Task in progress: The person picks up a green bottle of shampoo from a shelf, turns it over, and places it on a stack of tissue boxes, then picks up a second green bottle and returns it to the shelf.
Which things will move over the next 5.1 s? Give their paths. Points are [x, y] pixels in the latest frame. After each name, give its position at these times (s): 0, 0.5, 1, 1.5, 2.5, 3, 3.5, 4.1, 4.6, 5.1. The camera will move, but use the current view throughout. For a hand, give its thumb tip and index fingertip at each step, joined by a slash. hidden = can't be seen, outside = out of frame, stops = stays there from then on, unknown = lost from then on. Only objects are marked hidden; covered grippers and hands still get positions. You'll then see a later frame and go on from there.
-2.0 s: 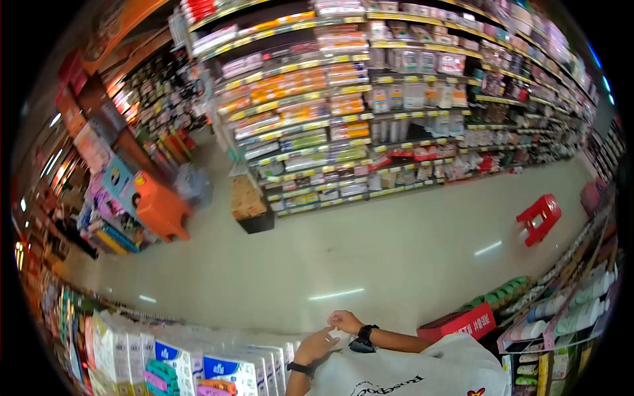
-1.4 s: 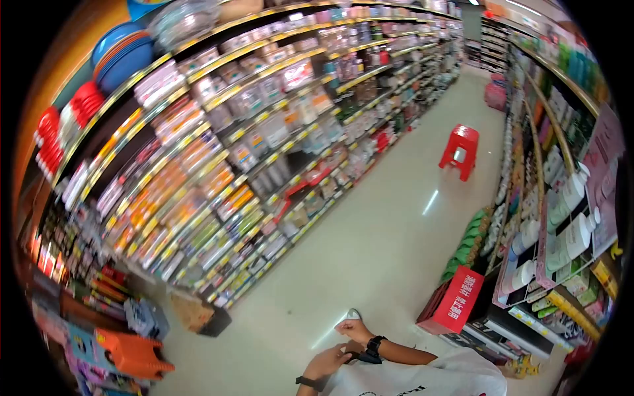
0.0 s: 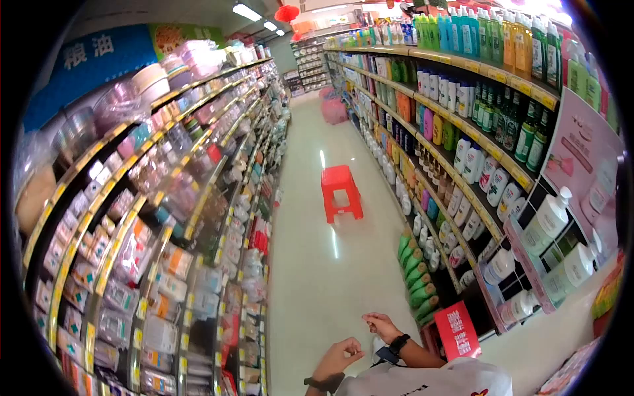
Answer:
lime green shampoo bottle: hidden [405, 71] [405, 71] [405, 71] [405, 71] [405, 71] [405, 71] [405, 71] [399, 72] [392, 91]
left hand: [364, 353]/[359, 353] [354, 276]/[354, 275] [336, 220]/[341, 223] [328, 187]/[336, 188] [358, 126]/[364, 129] [377, 80]/[386, 82] [388, 68]/[397, 71] [391, 68]/[399, 70] [394, 72]/[396, 70] [384, 97]/[393, 96]
right hand: [365, 319]/[363, 320] [384, 265]/[381, 267] [388, 219]/[387, 222] [401, 177]/[389, 180] [394, 115]/[389, 117] [398, 82]/[398, 83] [398, 73]/[405, 70] [404, 75]/[409, 76] [393, 73]/[396, 75] [381, 88]/[386, 91]

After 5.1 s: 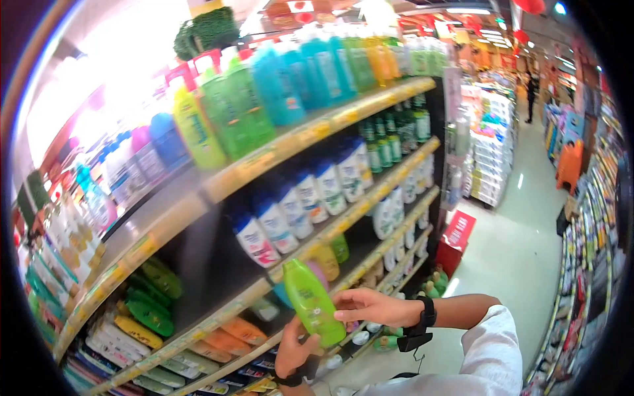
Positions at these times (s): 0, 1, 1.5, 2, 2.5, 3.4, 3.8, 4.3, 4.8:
lime green shampoo bottle: [312, 302] [524, 260] [517, 226] [519, 205] [528, 162] [500, 127] stops
left hand: [318, 333]/[313, 310] [513, 279]/[517, 268] [514, 240]/[515, 236] [518, 220]/[517, 214] [528, 169]/[526, 168] [503, 132]/[501, 134] [499, 128]/[496, 130] stops
right hand: [336, 315]/[324, 313] [521, 288]/[524, 267] [516, 247]/[518, 232] [521, 220]/[528, 203] [529, 175]/[534, 164] [504, 135]/[503, 127] [501, 136]/[498, 130] [502, 129]/[501, 125] [501, 132]/[500, 133]

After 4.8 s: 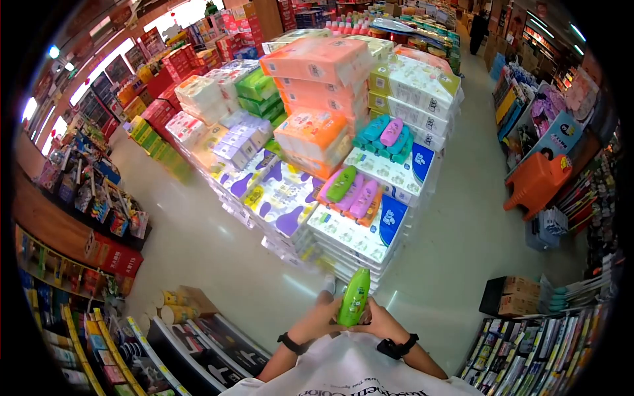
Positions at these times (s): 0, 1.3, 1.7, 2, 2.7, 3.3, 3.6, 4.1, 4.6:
lime green shampoo bottle: [354, 298] [351, 189] [355, 189] [355, 190] [356, 190] [356, 190] [356, 190] hidden hidden
left hand: [348, 329]/[349, 298] [340, 207]/[343, 185] [340, 204]/[342, 187] [340, 204]/[340, 190] [342, 207]/[338, 188] [356, 219]/[359, 213] [379, 251]/[383, 252] [398, 372]/[399, 373] outside
right hand: [350, 329]/[359, 299] [352, 206]/[361, 198] [366, 206]/[378, 204] [360, 205]/[374, 202] [373, 210]/[373, 214] [404, 273]/[400, 273] [397, 338]/[394, 336] outside outside

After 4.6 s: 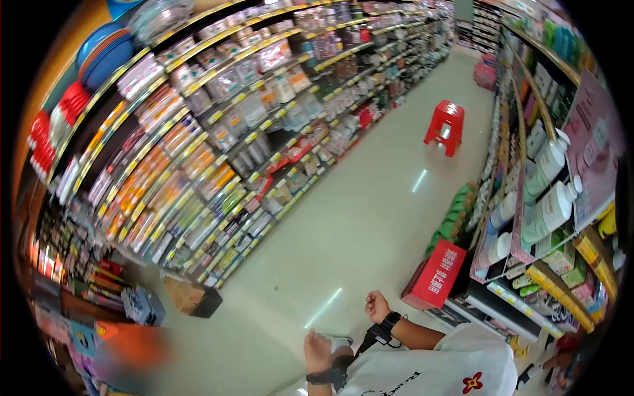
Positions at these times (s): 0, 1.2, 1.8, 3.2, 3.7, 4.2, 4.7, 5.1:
left hand: [311, 332]/[312, 332] [364, 260]/[365, 260] [397, 178]/[398, 178] [427, 93]/[428, 99] [449, 97]/[454, 102] [467, 70]/[473, 75] [477, 77]/[483, 81] [498, 66]/[500, 68]
right hand: [370, 292]/[370, 295] [338, 264]/[339, 261] [370, 198]/[364, 202] [431, 99]/[427, 101] [470, 75]/[467, 76] [489, 65]/[485, 65] [501, 65]/[497, 66] [521, 65]/[518, 67]

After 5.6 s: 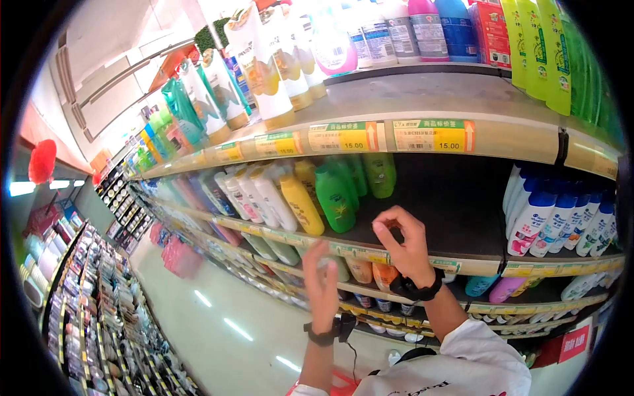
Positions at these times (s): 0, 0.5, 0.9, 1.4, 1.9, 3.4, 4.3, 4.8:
emerald green shampoo bottle: [335, 200] [335, 200] [335, 198] [348, 236] [460, 297] hidden hidden hidden
left hand: [334, 263]/[326, 246] [337, 233]/[323, 214] [335, 235]/[320, 212] [340, 268]/[328, 238] [427, 341]/[439, 287] unknown
right hand: [377, 225]/[378, 224] [355, 203]/[357, 185] [343, 211]/[351, 195] [350, 252]/[361, 237] [459, 323]/[474, 308] unknown

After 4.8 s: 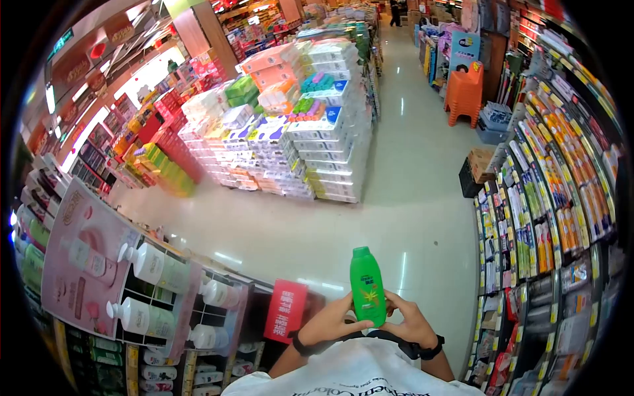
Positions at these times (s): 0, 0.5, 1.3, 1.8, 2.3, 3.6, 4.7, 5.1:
emerald green shampoo bottle: [368, 287] [328, 212] [302, 157] [295, 111] [288, 111] [286, 118] stops
left hand: [374, 324]/[371, 291] [331, 228]/[328, 210] [301, 158]/[299, 153] [288, 114]/[285, 106] [283, 113]/[280, 107] [280, 121]/[281, 117] [287, 109]/[294, 103] [296, 130]/[309, 127]
right hand: [377, 326]/[381, 288] [340, 232]/[335, 204] [304, 160]/[306, 153] [291, 114]/[297, 105] [285, 110]/[289, 106] [277, 117]/[283, 115] [301, 118]/[303, 118] [311, 142]/[314, 141]

